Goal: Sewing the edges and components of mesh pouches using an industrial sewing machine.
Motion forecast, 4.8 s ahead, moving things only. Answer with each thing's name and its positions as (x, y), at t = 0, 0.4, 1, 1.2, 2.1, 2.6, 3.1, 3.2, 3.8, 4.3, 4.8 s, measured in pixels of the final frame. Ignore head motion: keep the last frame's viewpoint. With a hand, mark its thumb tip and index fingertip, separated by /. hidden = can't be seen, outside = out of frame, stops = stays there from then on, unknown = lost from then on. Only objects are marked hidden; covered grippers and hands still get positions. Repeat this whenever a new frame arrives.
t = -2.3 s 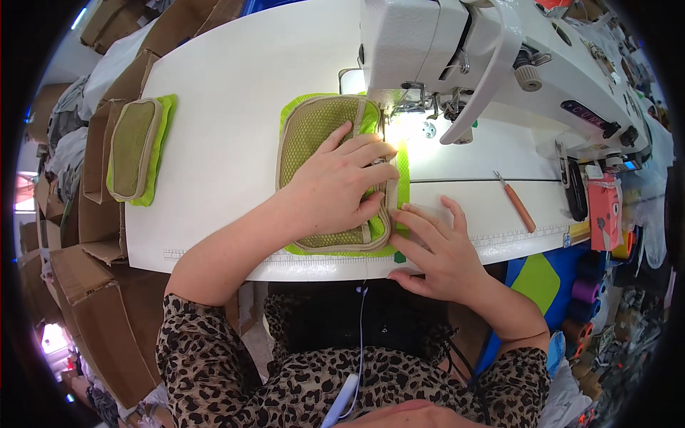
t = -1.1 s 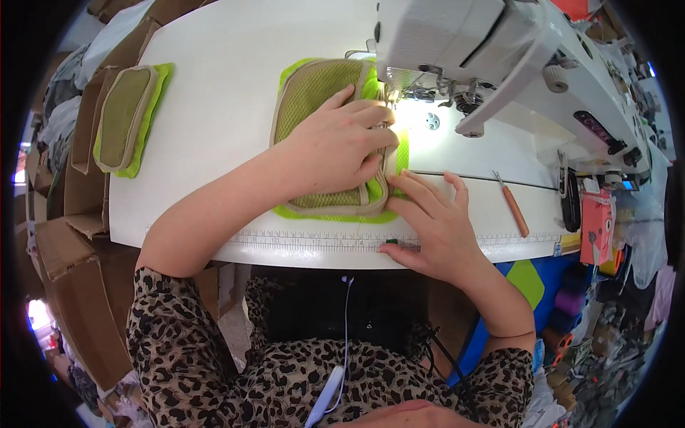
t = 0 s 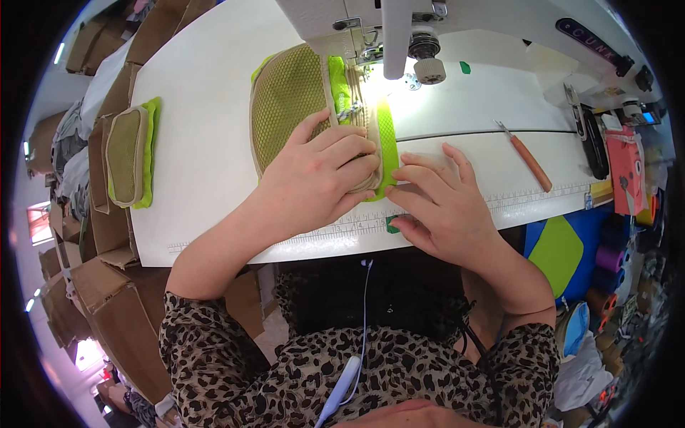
olive mesh zip pouch with lime green backing: (319, 126) (318, 128) (322, 125) (317, 125) (317, 125) (316, 104) (312, 83) (314, 82) (318, 88) (322, 87) (315, 90)
left hand: (364, 195)/(376, 163) (367, 194)/(374, 165) (372, 196)/(378, 151) (371, 198)/(375, 143) (370, 186)/(371, 135) (367, 157)/(368, 114) (364, 135)/(357, 96) (367, 140)/(366, 102) (355, 137)/(363, 119) (358, 127)/(367, 111) (346, 142)/(361, 129)
right hand: (405, 224)/(393, 196) (399, 225)/(393, 195) (405, 221)/(401, 197) (405, 221)/(397, 194) (400, 229)/(399, 198) (395, 213)/(399, 173) (392, 182)/(394, 144) (392, 180)/(394, 143) (405, 161)/(396, 144) (408, 156)/(396, 143) (413, 165)/(394, 151)

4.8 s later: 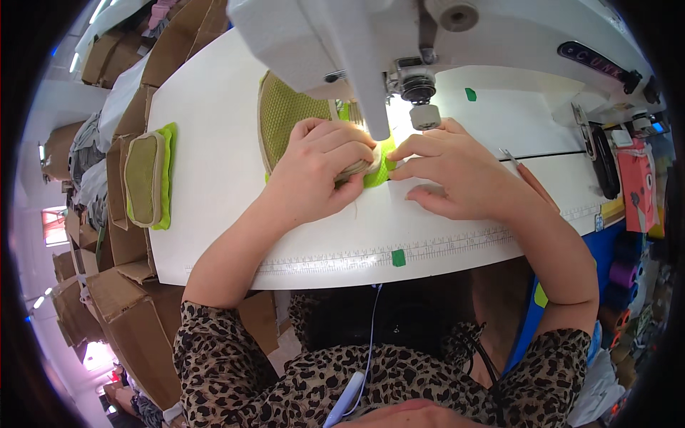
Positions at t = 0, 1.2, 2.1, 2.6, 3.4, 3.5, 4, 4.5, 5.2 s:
olive mesh zip pouch with lime green backing: (321, 123) (318, 124) (319, 125) (318, 123) (318, 117) (319, 116) (319, 101) (317, 95) (316, 90)
left hand: (353, 172)/(367, 160) (355, 174)/(366, 162) (356, 173)/(373, 155) (363, 176)/(378, 161) (362, 172)/(375, 159) (366, 169)/(376, 160) (364, 142)/(374, 133) (359, 128)/(367, 117) (356, 116)/(349, 105)
right hand: (418, 194)/(400, 181) (418, 196)/(399, 182) (405, 202)/(391, 167) (414, 189)/(399, 164) (412, 181)/(389, 159) (412, 178)/(390, 157) (412, 156)/(390, 135) (405, 150)/(387, 124) (381, 124)/(378, 113)

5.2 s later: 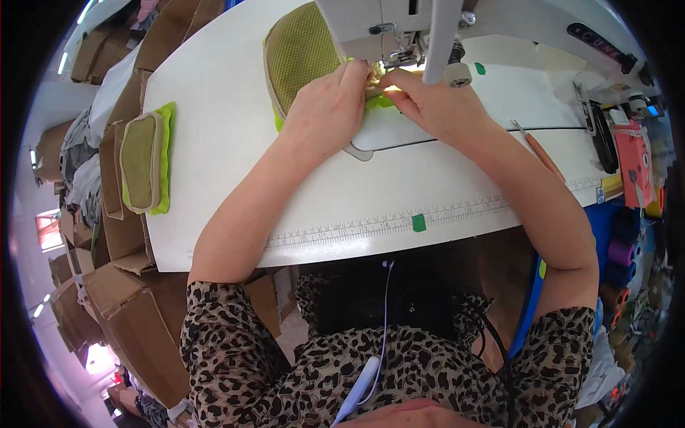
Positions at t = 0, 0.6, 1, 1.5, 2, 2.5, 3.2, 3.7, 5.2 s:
left hand: (366, 88)/(360, 76) (359, 93)/(370, 80) (364, 96)/(363, 85) (365, 88)/(360, 80) (372, 91)/(366, 79) (365, 86)/(361, 77) (362, 115)/(373, 107) (360, 119)/(379, 111) (370, 114)/(375, 98)
right hand: (391, 96)/(388, 86) (385, 93)/(387, 81) (380, 92)/(387, 78) (382, 88)/(386, 78) (382, 88)/(388, 78) (376, 82)/(388, 73) (427, 122)/(398, 116) (432, 126)/(402, 116) (432, 132)/(397, 118)

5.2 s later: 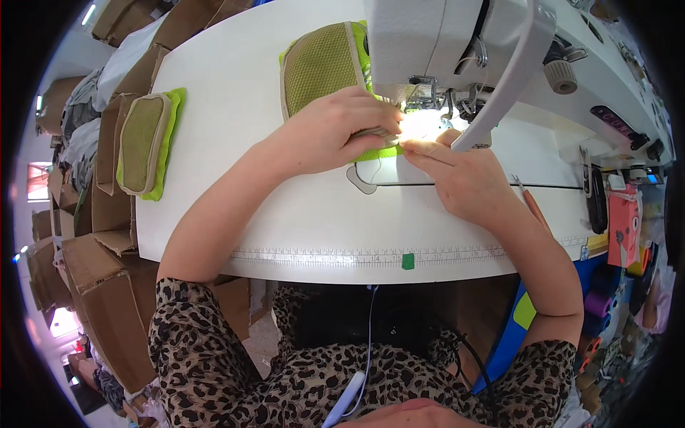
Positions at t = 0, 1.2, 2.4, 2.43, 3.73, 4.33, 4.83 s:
left hand: (384, 145)/(392, 130) (376, 145)/(390, 137) (380, 139)/(393, 127) (381, 138)/(393, 126) (381, 141)/(388, 130) (384, 135)/(389, 130) (381, 128)/(389, 124)
right hand: (438, 172)/(408, 152) (441, 182)/(409, 159) (447, 180)/(419, 159) (447, 179)/(419, 157) (428, 190)/(401, 158) (426, 189)/(403, 154) (422, 188)/(400, 151)

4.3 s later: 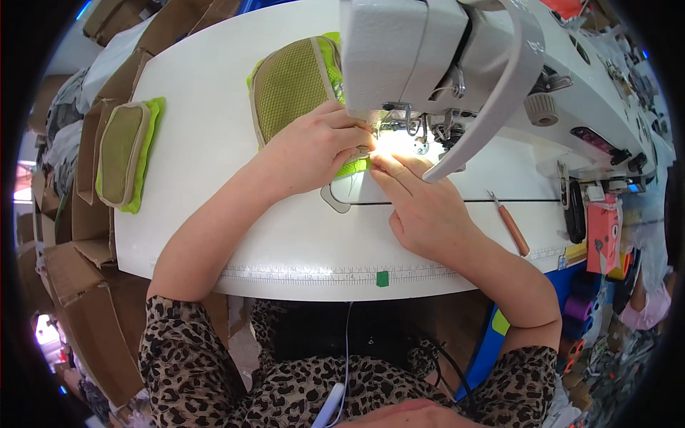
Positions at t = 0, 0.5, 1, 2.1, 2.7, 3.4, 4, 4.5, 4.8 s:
olive mesh zip pouch with lime green backing: (308, 103) (305, 106) (302, 106) (300, 135) (297, 141) (293, 141) (286, 144) (301, 179) (297, 179)
left hand: (360, 154)/(365, 148) (357, 146)/(366, 142) (361, 139)/(369, 134) (358, 153)/(364, 142) (364, 146)/(363, 138) (359, 145)/(358, 141) (361, 139)/(362, 133) (361, 142)/(360, 135) (356, 139)/(356, 131)
right hand: (401, 207)/(378, 172) (397, 206)/(376, 169) (396, 201)/(377, 164) (371, 222)/(358, 178) (374, 218)/(375, 167) (376, 216)/(380, 159) (374, 216)/(377, 162) (380, 229)/(372, 183) (383, 226)/(372, 185)

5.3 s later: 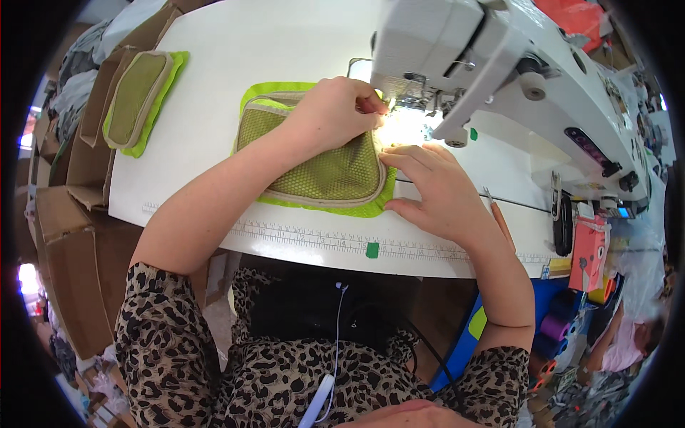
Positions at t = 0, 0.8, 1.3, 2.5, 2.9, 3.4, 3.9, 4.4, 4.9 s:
olive mesh zip pouch with lime green backing: (317, 148) (320, 149) (319, 152) (316, 139) (317, 140) (318, 137) (319, 136) (316, 136) (326, 127)
left hand: (374, 121)/(375, 117) (373, 123)/(358, 114) (375, 122)/(362, 117) (376, 160)/(381, 134) (372, 159)/(381, 134) (381, 154)/(381, 130) (382, 156)/(381, 131) (380, 150)/(377, 125) (383, 142)/(382, 116)
right hand: (393, 203)/(391, 161) (399, 198)/(398, 191) (401, 194)/(400, 190) (397, 185)/(400, 179) (397, 189)/(399, 183) (403, 184)/(405, 179) (397, 183)/(402, 177) (401, 180)/(404, 178) (403, 167)/(409, 165)

